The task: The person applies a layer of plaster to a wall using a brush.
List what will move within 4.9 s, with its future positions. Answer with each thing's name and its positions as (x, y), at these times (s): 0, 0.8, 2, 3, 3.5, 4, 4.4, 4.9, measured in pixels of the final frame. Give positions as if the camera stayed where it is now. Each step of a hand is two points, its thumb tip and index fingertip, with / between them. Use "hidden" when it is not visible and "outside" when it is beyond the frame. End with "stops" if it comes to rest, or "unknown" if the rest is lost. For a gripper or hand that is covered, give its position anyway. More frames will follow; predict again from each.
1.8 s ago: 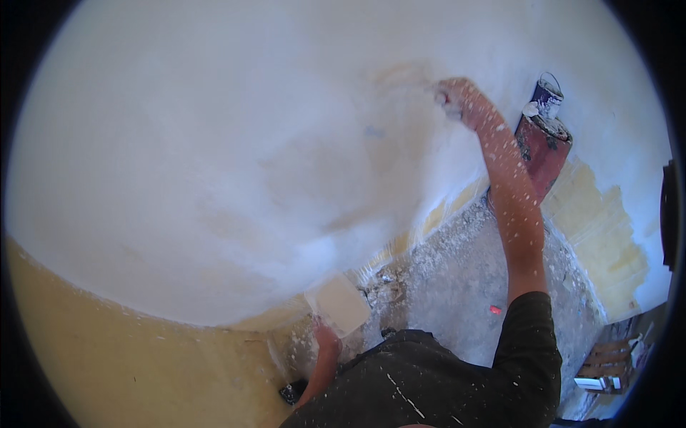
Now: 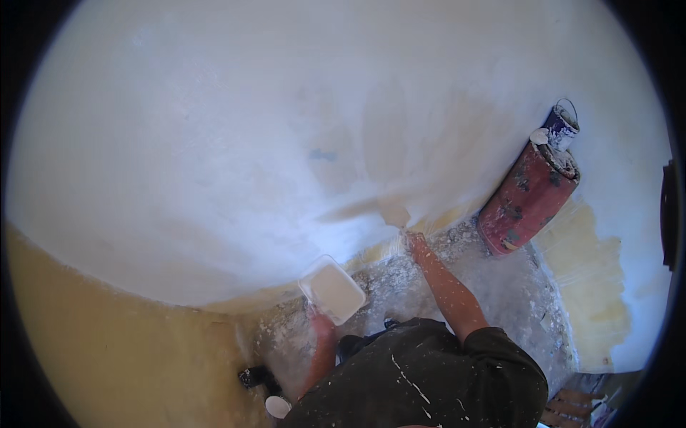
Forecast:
wide paint brush: (397, 216) (402, 120) (408, 192) (419, 190) (468, 12) (426, 199) (465, 30) (414, 186)
white plastic plaster tub: (333, 291) (355, 282) (363, 290) (371, 289) (379, 283) stops
left hand: (314, 305)/(315, 296) (335, 295)/(335, 285) (345, 305)/(342, 297) (354, 302)/(350, 294) (361, 298)/(359, 288) stops
right hand: (398, 236)/(399, 224) (407, 162)/(406, 144) (411, 205)/(405, 211) (422, 202)/(418, 205) (485, 43)/(463, 39) (428, 200)/(420, 207) (478, 59)/(460, 51) (420, 200)/(413, 205)

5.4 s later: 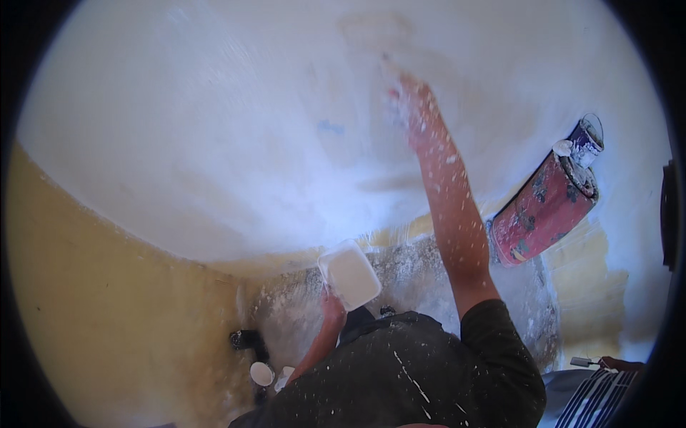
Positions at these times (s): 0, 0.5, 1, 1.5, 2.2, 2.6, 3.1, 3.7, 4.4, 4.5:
wide paint brush: (384, 51) (393, 193) (399, 46) (391, 188) (399, 42) (416, 215) (379, 19) (359, 194) (355, 152) (356, 166)
white plastic plaster tub: (349, 276) (350, 280) (350, 275) (353, 278) (351, 273) (358, 274) (366, 262) (332, 257) (311, 273) (313, 273)
left hand: (330, 285)/(332, 277) (330, 292)/(329, 285) (329, 283)/(333, 275) (333, 287)/(334, 280) (332, 283)/(333, 274) (346, 291)/(346, 278) (342, 272)/(342, 265) (310, 265)/(311, 258) (293, 281)/(292, 270) (292, 281)/(293, 272)
right hand: (397, 86)/(391, 74) (393, 207)/(389, 211) (395, 92)/(394, 74) (391, 205)/(388, 206) (411, 73)/(399, 67) (406, 212)/(400, 214) (397, 56)/(382, 57) (366, 192)/(363, 197) (359, 179)/(358, 177) (362, 189)/(358, 189)

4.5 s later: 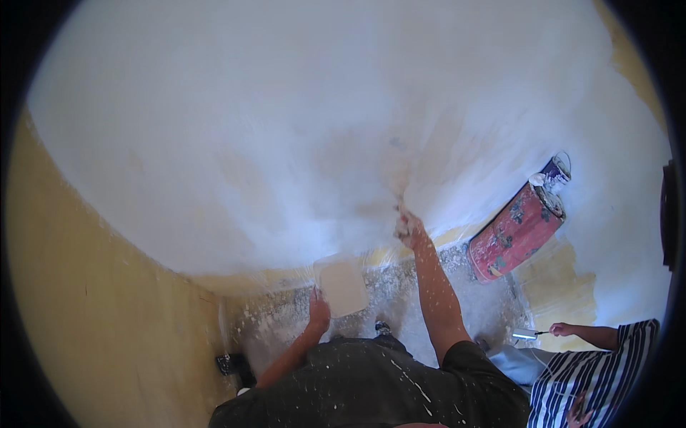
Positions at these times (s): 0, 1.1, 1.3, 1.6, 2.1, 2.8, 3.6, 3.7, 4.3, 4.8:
wide paint brush: (399, 186) (392, 237) (406, 166) (440, 66) (389, 228) (391, 176) (431, 122) (416, 156) (432, 95) (403, 193)
white plastic plaster tub: (342, 286) (339, 293) (340, 288) (344, 269) (345, 268) (351, 265) (346, 270) (345, 273) (337, 284) (326, 298)
left hand: (322, 294)/(318, 285) (320, 302)/(315, 292) (321, 297)/(318, 288) (326, 279)/(323, 272) (326, 277)/(325, 272) (333, 273)/(331, 266) (326, 279)/(326, 271) (328, 282)/(325, 274) (316, 297)/(314, 286) (309, 307)/(304, 297)
right hand: (404, 207)/(397, 206) (395, 232)/(393, 235) (416, 180)/(414, 174) (450, 98)/(438, 94) (389, 226)/(383, 235) (401, 200)/(394, 200) (435, 155)/(430, 142) (421, 186)/(416, 175) (451, 120)/(439, 119) (409, 214)/(403, 213)

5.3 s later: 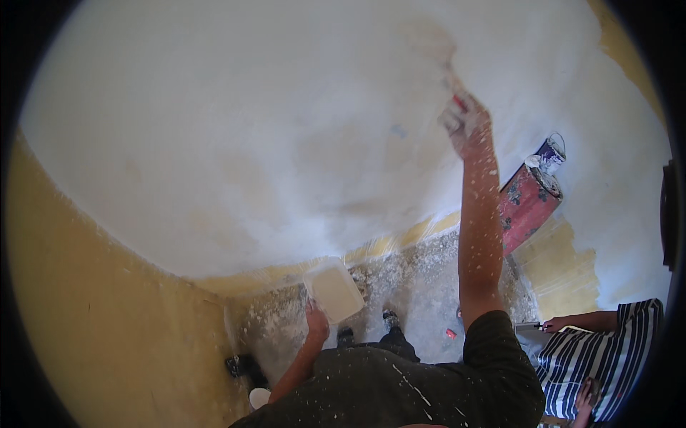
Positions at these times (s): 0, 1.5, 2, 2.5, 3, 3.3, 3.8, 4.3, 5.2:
wide paint brush: (442, 59) (400, 227) (447, 49) (395, 223) (430, 66) (388, 203) (416, 62) (403, 223) (403, 231)
white plastic plaster tub: (333, 292) (337, 297) (338, 290) (331, 299) (333, 289) (337, 286) (357, 272) (366, 276) (364, 282)
left hand: (316, 303)/(312, 293) (318, 307)/(315, 300) (322, 301)/(317, 292) (314, 308)/(313, 301) (316, 303)/(313, 294) (324, 301)/(318, 293) (343, 287)/(339, 279) (352, 287)/(349, 281) (351, 295)/(346, 287)
right hand: (459, 98)/(446, 93) (405, 222)/(401, 226) (464, 89)/(452, 85) (401, 215)/(396, 220) (448, 101)/(437, 98) (395, 217)/(388, 222) (431, 110)/(411, 118) (401, 216)/(394, 225) (398, 228)/(395, 231)

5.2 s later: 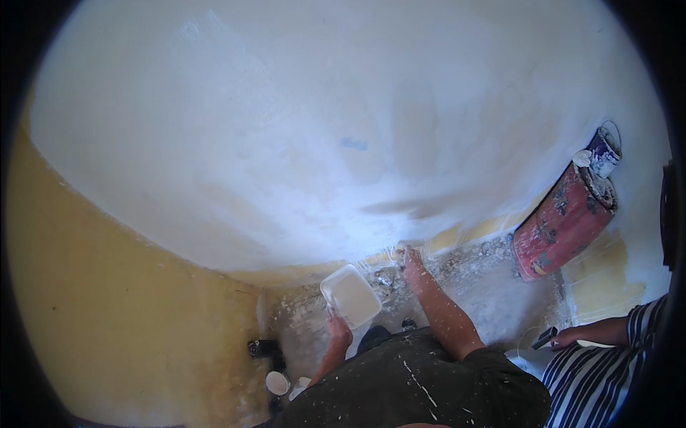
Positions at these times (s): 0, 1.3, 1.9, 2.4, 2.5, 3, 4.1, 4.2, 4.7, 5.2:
wide paint brush: (404, 246) (398, 226) (404, 213) (377, 56) (378, 79) (386, 199) (329, 107) (308, 63) (379, 227) (272, 58)
white plastic plaster tub: (352, 297) (364, 294) (353, 298) (359, 292) (360, 292) (358, 294) (343, 290) (344, 289) (334, 297) (329, 298)
left hand: (334, 308)/(334, 300) (344, 305)/(346, 298) (335, 310)/(336, 303) (340, 305)/(341, 297) (340, 303)/(343, 295) (338, 306)/(340, 300) (322, 302)/(326, 295) (322, 302)/(326, 294) (315, 309)/(316, 301) (309, 309)/(312, 300)
right hand: (397, 243)/(396, 245) (410, 245)/(403, 238) (402, 222)/(400, 225) (392, 87)/(378, 93) (392, 109)/(383, 115) (387, 209)/(385, 211) (340, 120)/(329, 125) (328, 91)/(317, 97) (378, 232)/(375, 233) (289, 101)/(286, 107)

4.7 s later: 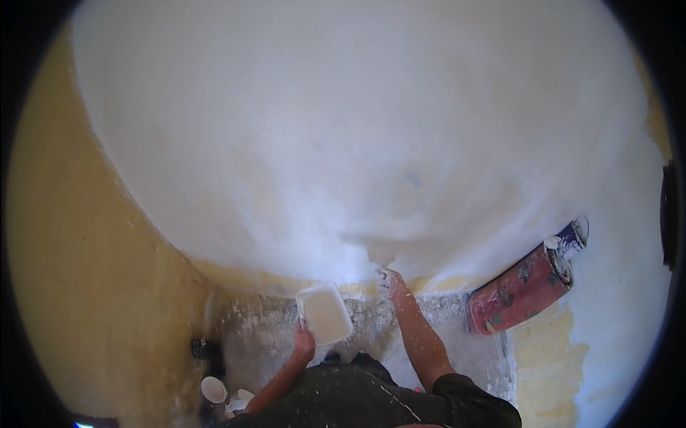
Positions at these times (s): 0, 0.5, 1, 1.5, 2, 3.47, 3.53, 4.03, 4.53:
wide paint brush: (383, 259) (411, 93) (356, 261) (366, 128) (348, 238) (395, 281) (389, 278) (421, 119) (381, 267)
right hand: (381, 263)/(377, 264) (409, 135)/(397, 136) (352, 254)/(351, 259) (365, 159)/(355, 162) (338, 245)/(334, 245) (388, 291)/(384, 292) (385, 289)/(381, 288) (423, 138)/(414, 141) (377, 272)/(376, 267)

